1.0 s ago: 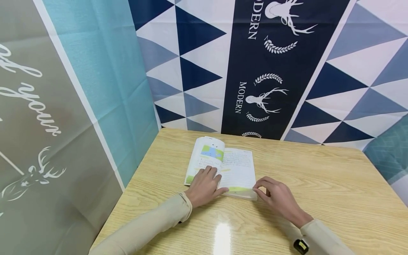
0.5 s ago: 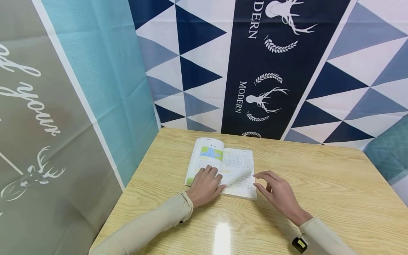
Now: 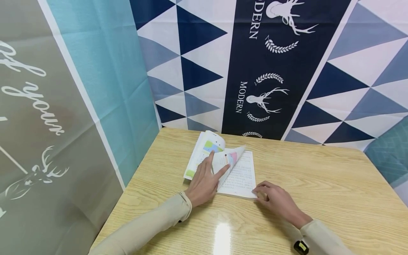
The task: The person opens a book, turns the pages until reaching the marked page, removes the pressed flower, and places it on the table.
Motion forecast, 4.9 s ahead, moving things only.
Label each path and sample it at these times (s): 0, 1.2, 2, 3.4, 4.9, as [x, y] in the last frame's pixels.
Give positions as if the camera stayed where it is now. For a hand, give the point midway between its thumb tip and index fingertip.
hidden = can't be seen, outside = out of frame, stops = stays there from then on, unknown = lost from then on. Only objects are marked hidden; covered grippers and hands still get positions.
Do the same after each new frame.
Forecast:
left hand: [230, 173] [223, 179] [230, 187] [222, 179] [225, 167]
right hand: [261, 195] [261, 196] [259, 186] [261, 195] [262, 192]

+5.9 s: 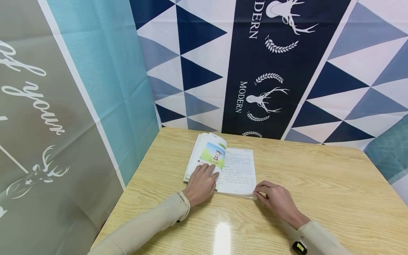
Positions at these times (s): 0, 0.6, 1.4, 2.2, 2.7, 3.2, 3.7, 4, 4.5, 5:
left hand: [223, 177] [228, 186] [224, 168] [219, 171] [222, 179] [228, 184] [226, 178] [223, 167] [220, 166] [222, 177]
right hand: [261, 194] [261, 191] [263, 188] [260, 196] [260, 195] [260, 191] [263, 180] [263, 189] [261, 196] [262, 195]

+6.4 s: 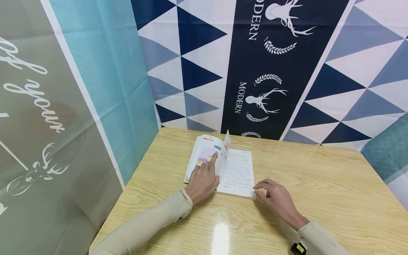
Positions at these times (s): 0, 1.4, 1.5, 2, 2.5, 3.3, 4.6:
left hand: [223, 165] [228, 185] [229, 187] [229, 178] [222, 164] [219, 175] [224, 165]
right hand: [261, 192] [261, 192] [261, 191] [261, 182] [260, 194] [261, 192] [262, 185]

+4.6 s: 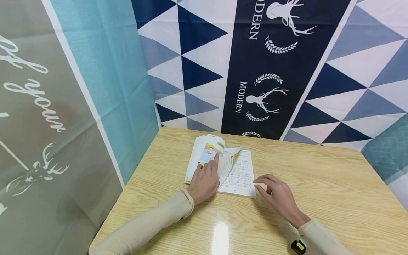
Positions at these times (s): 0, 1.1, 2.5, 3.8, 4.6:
left hand: [224, 165] [220, 178] [227, 180] [222, 176] [229, 183]
right hand: [262, 185] [262, 194] [262, 181] [261, 192] [260, 185]

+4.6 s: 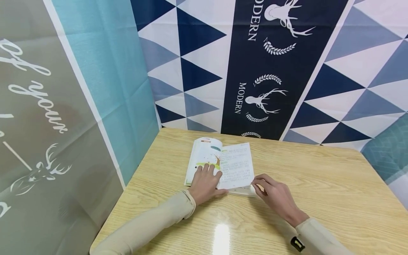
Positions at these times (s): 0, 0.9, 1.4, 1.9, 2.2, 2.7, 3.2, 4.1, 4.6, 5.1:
left hand: [229, 183] [219, 164] [215, 172] [218, 173] [226, 179] [228, 182] [226, 178] [217, 171] [221, 174] [222, 177]
right hand: [259, 185] [261, 193] [260, 194] [262, 192] [261, 192] [260, 184] [261, 187] [261, 195] stops

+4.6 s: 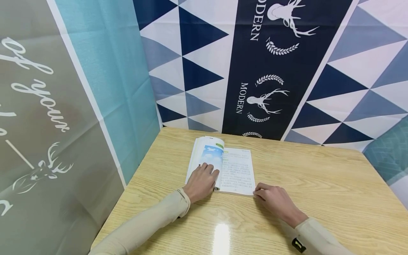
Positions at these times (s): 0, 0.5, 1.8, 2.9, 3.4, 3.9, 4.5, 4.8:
left hand: [222, 174] [224, 177] [222, 166] [221, 175] [223, 178] [230, 184] [227, 179] [223, 167]
right hand: [263, 196] [263, 195] [260, 191] [260, 194] [263, 192] [259, 186] [259, 179] [261, 187]

